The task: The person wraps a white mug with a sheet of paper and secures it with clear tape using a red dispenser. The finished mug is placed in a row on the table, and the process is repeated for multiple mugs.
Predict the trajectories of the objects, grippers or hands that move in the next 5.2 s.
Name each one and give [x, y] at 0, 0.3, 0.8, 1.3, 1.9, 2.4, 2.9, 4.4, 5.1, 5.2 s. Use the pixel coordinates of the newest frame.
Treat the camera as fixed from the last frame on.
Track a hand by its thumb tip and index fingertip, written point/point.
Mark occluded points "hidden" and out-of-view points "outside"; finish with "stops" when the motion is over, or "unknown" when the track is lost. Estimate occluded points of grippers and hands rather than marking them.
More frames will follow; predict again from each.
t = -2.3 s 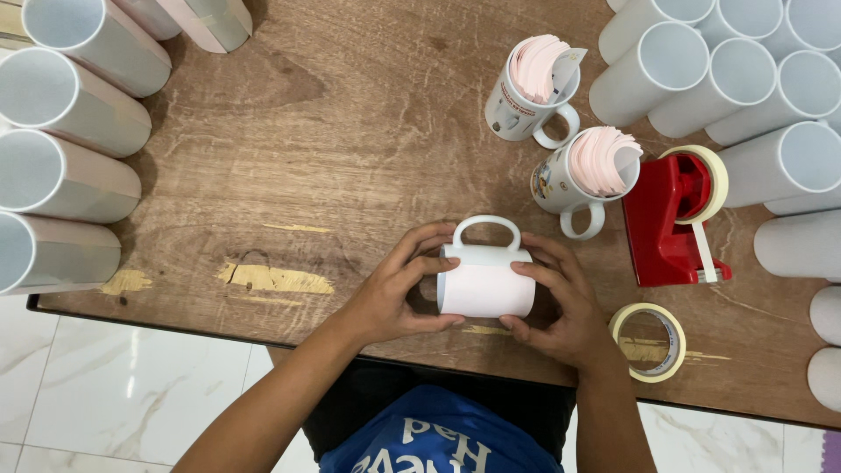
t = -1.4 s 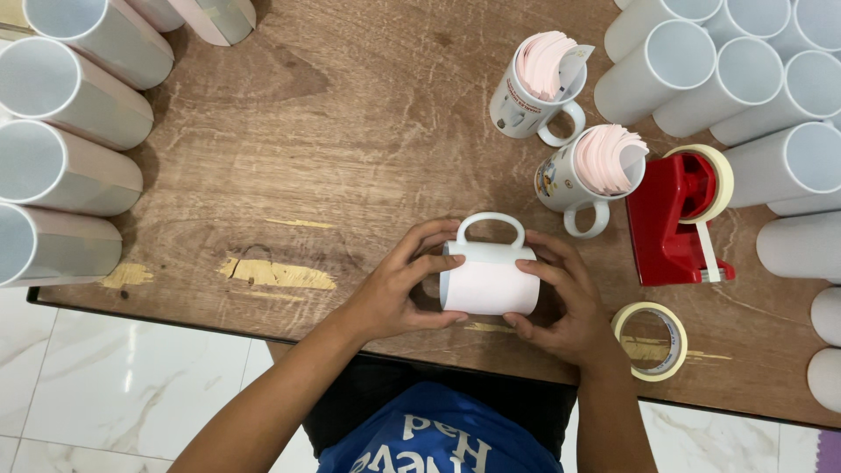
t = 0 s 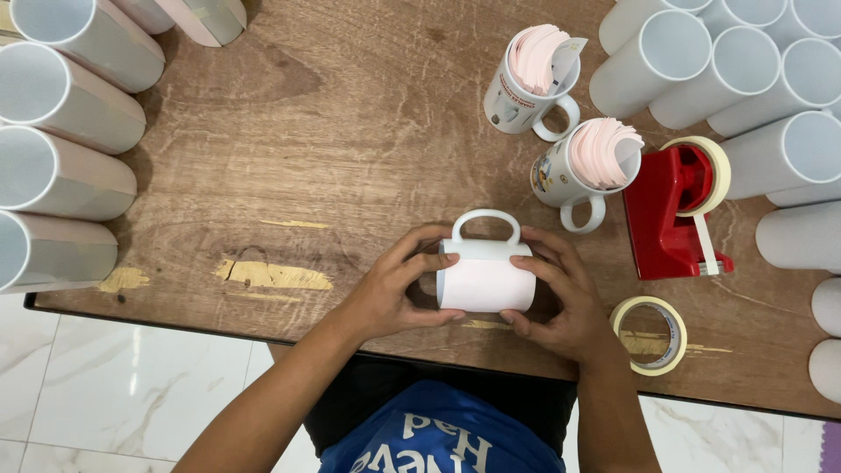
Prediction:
pale pink paper sheet: [486, 285] [487, 286] [488, 285] [489, 286] [493, 287] [493, 287] [490, 286] [477, 290] [474, 297] [473, 296]
left hand: [463, 313]/[461, 259] [462, 312]/[461, 259] [461, 312]/[461, 257] [464, 318]/[460, 261] [465, 319]/[462, 262] [466, 318]/[463, 261] [463, 319]/[460, 260] [458, 320]/[460, 268] [457, 322]/[464, 279] [457, 323]/[462, 277]
right hand: [501, 312]/[513, 258] [502, 314]/[513, 259] [511, 318]/[530, 250] [749, 265]/[754, 250] [731, 256]/[727, 258] [715, 285]/[751, 283] [727, 293]/[757, 278] [478, 268]/[482, 259] [484, 256]/[509, 260] [482, 256]/[502, 258]

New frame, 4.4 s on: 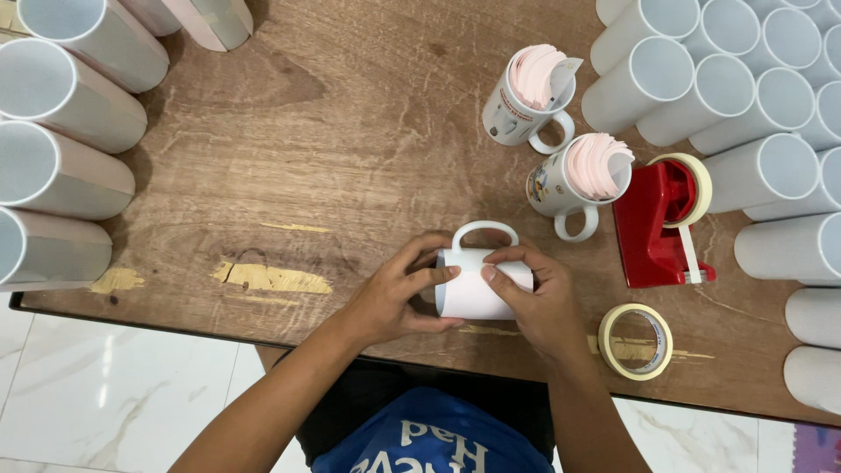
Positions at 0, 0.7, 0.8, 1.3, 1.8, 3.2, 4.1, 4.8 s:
right hand: [479, 272]/[482, 263] [484, 261]/[509, 265] [483, 260]/[502, 262] [476, 303]/[488, 243] [492, 325]/[511, 251] [705, 284]/[724, 268] [545, 338]/[549, 333] [484, 313]/[527, 311]

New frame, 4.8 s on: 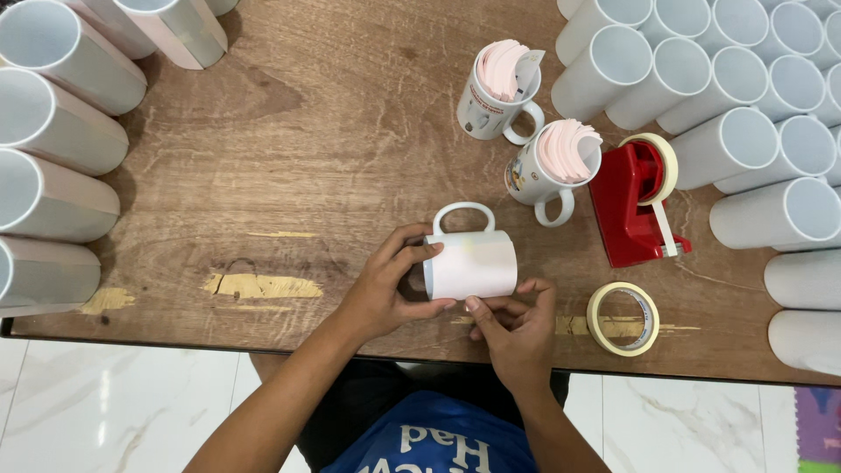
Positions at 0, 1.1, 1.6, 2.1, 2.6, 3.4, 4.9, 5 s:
white mug: [470, 261] [471, 256] [470, 256] [470, 255] [470, 255] [497, 275] [461, 290] [461, 291]
pale pink paper sheet: [473, 271] [475, 263] [474, 264] [473, 263] [471, 262] [503, 276] hidden hidden
left hand: [453, 305]/[443, 249] [453, 297]/[443, 240] [453, 293]/[443, 235] [450, 291]/[420, 229] [471, 298]/[442, 249] [463, 322]/[488, 324] [452, 325]/[451, 319] [451, 325]/[451, 321]
right hand: [473, 302]/[514, 297] [469, 293]/[530, 249] [483, 295]/[529, 235] [484, 289]/[493, 257] [482, 288]/[492, 259] [509, 302]/[518, 290] [565, 221]/[566, 210] [556, 175]/[560, 156]

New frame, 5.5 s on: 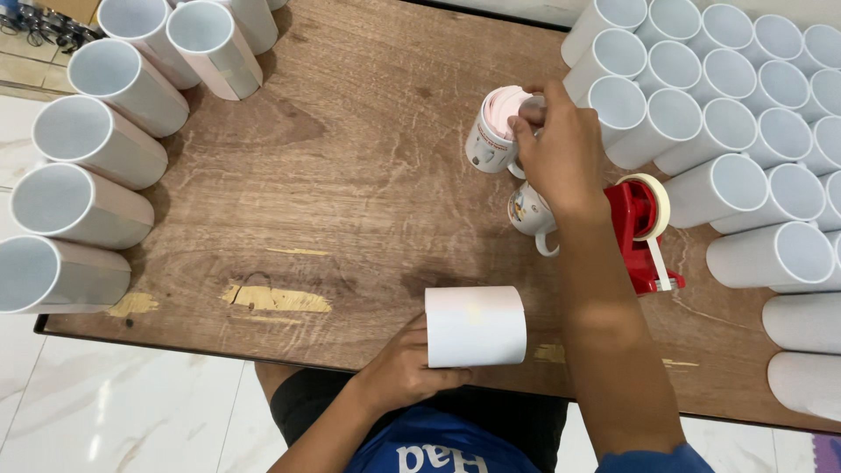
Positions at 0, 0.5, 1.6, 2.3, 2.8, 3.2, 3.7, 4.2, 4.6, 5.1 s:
white mug: [474, 326] [444, 305] [450, 308] [448, 308] [450, 308] [455, 308] [454, 310] [448, 314] [459, 315] [574, 318]
pale pink paper sheet: [530, 110] [542, 91] [452, 307] [450, 311] [452, 313] [454, 314] [450, 317] [442, 319] [454, 321] [566, 324]
left hand: [473, 374]/[468, 379] [434, 329]/[448, 335] [442, 323]/[427, 274] [444, 345]/[430, 288] [444, 342]/[434, 286] [447, 342]/[436, 288] [443, 343]/[436, 290] [438, 347]/[426, 293] [449, 352]/[442, 295] [554, 346]/[564, 295]
right hand: [516, 122]/[526, 93] [551, 84]/[581, 45] [465, 335]/[464, 294] [465, 336]/[462, 296] [466, 340]/[464, 295] [470, 336]/[467, 294] [517, 331]/[518, 291] [680, 269]/[678, 253] [669, 265]/[658, 269] [678, 272]/[667, 280]

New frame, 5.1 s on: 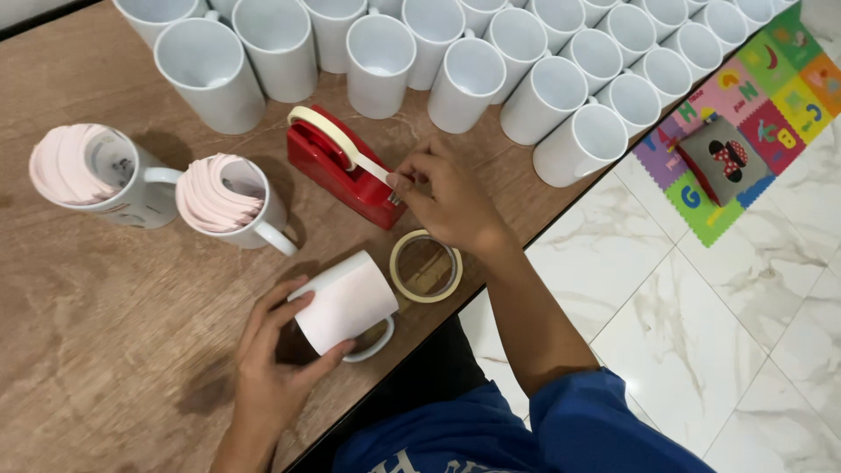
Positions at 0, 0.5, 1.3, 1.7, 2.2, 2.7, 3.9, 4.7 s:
left hand: [350, 343]/[311, 298] [352, 329]/[316, 279] stops
right hand: [391, 180]/[395, 189] [401, 195]/[398, 179] [444, 201]/[425, 167] [376, 244]/[373, 241] [334, 268]/[333, 267] [330, 271]/[325, 257] [391, 186]/[392, 170] [406, 193]/[406, 179]

